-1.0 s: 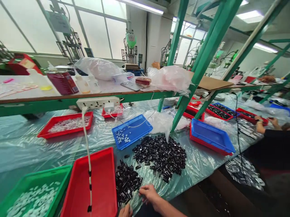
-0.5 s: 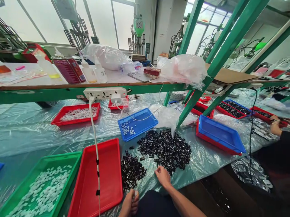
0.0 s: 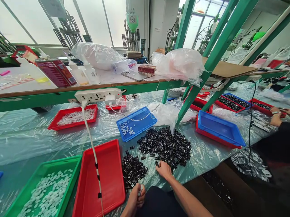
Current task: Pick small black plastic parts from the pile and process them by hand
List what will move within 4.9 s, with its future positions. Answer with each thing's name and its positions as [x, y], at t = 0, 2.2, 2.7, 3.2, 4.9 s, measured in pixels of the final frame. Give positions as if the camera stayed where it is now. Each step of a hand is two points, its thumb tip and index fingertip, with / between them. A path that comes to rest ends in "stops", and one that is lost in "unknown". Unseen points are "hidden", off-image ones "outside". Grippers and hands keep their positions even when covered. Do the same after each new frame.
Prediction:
small black plastic part: [157, 163] [151, 182] [149, 187] [153, 178] hidden
right hand: [158, 166]/[159, 168] [153, 186]/[151, 183] [149, 186]/[150, 193] [153, 176]/[154, 180] [159, 196]/[156, 193]

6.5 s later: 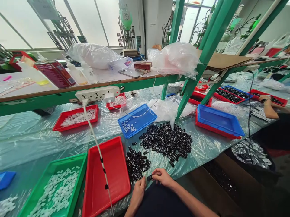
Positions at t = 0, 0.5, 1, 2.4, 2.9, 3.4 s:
small black plastic part: [150, 178] [145, 158] hidden hidden hidden hidden
left hand: [145, 175]/[142, 186] [141, 177]/[140, 190] [138, 178]/[138, 192] [146, 172]/[146, 183] [144, 172]/[144, 182] [146, 176]/[145, 188]
right hand: [151, 177]/[152, 176] [145, 161]/[144, 156] [153, 160]/[153, 158] [151, 174]/[150, 175] [150, 176]/[149, 175] [144, 161]/[143, 162]

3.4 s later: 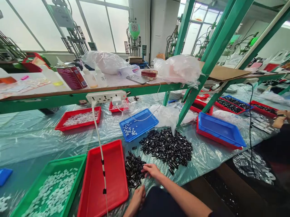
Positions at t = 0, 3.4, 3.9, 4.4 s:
small black plastic part: hidden hidden [171, 165] [156, 182]
left hand: [145, 182]/[144, 195] [143, 187]/[146, 195] [144, 183]/[146, 192] [146, 182]/[149, 190]
right hand: [144, 167]/[143, 167] [144, 168]/[144, 166] [172, 168]/[171, 166] [157, 181]/[155, 184]

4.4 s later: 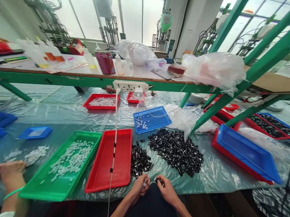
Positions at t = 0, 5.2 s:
left hand: [147, 176]/[149, 185] [169, 195]/[162, 206]
right hand: [158, 180]/[155, 181] [171, 196]/[169, 196]

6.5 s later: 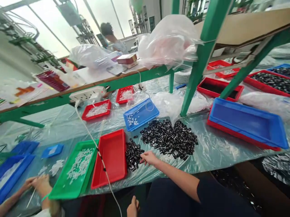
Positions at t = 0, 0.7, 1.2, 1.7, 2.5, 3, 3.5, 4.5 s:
small black plastic part: hidden hidden [172, 153] [156, 169] [152, 170] hidden hidden hidden
handful of small white plastic pieces: hidden [145, 177] [150, 181] [152, 179] hidden hidden hidden [151, 186]
left hand: [138, 190]/[136, 209] [148, 170]/[145, 177] [153, 170]/[152, 179] [154, 170]/[156, 179] unknown
right hand: [143, 156]/[142, 158] [182, 158]/[181, 153] [171, 155]/[170, 155] [156, 170]/[154, 170] [149, 172]/[149, 172] [172, 164]/[172, 164] [150, 163]/[152, 162] [176, 163]/[176, 161]

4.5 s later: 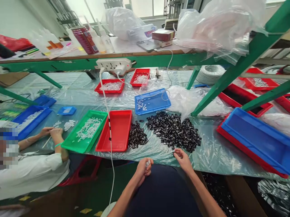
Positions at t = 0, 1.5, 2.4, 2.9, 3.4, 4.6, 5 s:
small black plastic part: [174, 153] [152, 150] hidden hidden hidden hidden hidden
left hand: [149, 160]/[152, 164] [137, 155]/[140, 165] [140, 151]/[142, 158] [149, 151]/[151, 153] [141, 155]/[145, 152] [154, 158]/[154, 165] [151, 159]/[152, 167]
right hand: [174, 153]/[173, 152] [150, 150]/[151, 150] [145, 148]/[140, 157] [145, 149]/[143, 153] unknown

